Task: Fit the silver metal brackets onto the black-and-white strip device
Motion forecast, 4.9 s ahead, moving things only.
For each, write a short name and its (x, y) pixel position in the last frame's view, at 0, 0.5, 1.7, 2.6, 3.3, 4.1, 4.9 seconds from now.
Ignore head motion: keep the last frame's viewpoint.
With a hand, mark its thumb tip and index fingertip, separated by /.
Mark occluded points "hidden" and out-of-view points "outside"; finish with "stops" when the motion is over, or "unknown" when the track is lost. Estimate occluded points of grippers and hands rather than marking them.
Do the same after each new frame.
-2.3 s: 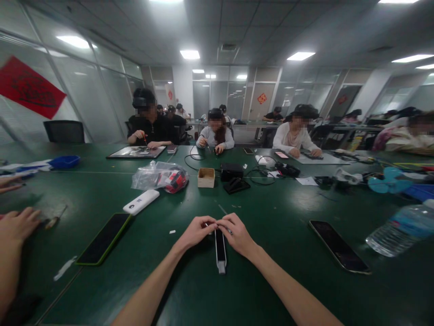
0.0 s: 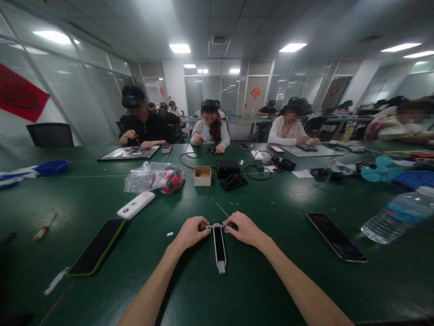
black-and-white strip device: (219, 247) (219, 247) (219, 247) (235, 228) (297, 196) hidden hidden
silver metal bracket: (207, 228) (207, 229) (208, 229) (220, 217) (283, 190) stops
left hand: (209, 230)/(208, 227) (210, 231)/(206, 229) (209, 220)/(207, 229) (202, 213)/(201, 223) (208, 218)/(206, 228) stops
right hand: (227, 228)/(227, 229) (228, 228)/(227, 228) (228, 226)/(228, 227) (231, 227)/(235, 218) (294, 196)/(299, 195) (290, 193)/(283, 187) (288, 194)/(283, 185)

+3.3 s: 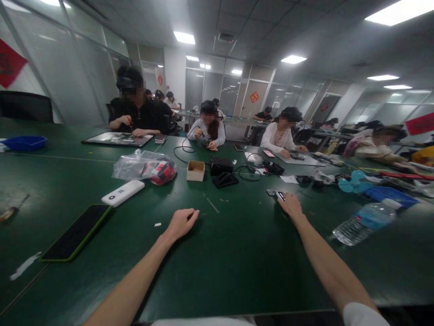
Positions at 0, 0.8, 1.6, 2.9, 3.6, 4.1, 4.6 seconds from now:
black-and-white strip device: (283, 198) hidden hidden (273, 197) (283, 201) stops
right hand: (280, 198)/(285, 197) (276, 195)/(271, 189) (275, 196)/(271, 188) (272, 191)/(270, 189) (281, 192)/(283, 192) stops

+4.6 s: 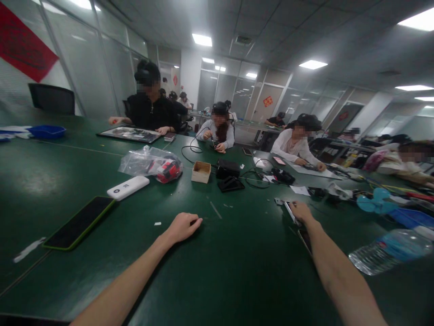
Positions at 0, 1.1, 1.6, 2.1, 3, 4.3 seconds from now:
right hand: (291, 203)/(294, 203) (295, 208)/(293, 210) (297, 213)/(297, 214) (295, 204)/(298, 209) (267, 198)/(268, 200) (286, 206)/(293, 214)

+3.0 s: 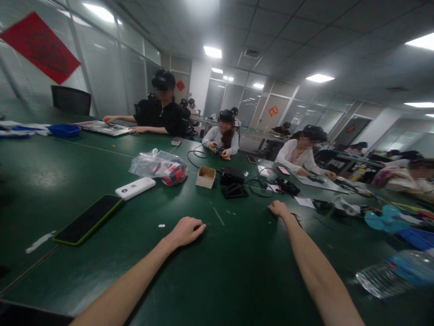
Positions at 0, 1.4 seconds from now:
right hand: (270, 207)/(271, 209) (290, 217)/(296, 225)

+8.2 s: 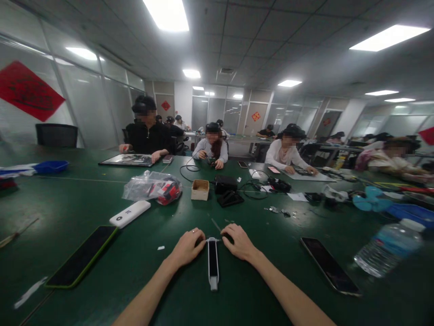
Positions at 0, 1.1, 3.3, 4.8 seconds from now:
right hand: (225, 237)/(223, 235) (291, 210)/(299, 212) (265, 209)/(265, 207) (250, 232)/(251, 220)

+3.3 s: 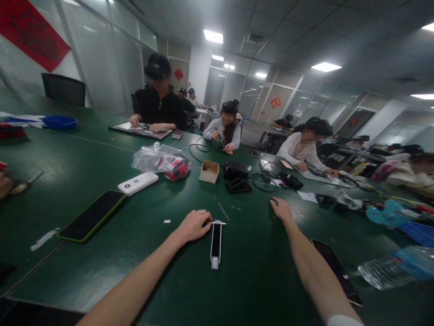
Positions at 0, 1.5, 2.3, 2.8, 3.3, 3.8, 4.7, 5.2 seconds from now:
right hand: (271, 200)/(271, 198) (256, 220)/(258, 209) (289, 217)/(285, 213) (287, 207)/(302, 211) (273, 204)/(282, 200) (262, 205)/(267, 196) (254, 206)/(257, 197) (253, 209)/(255, 198)

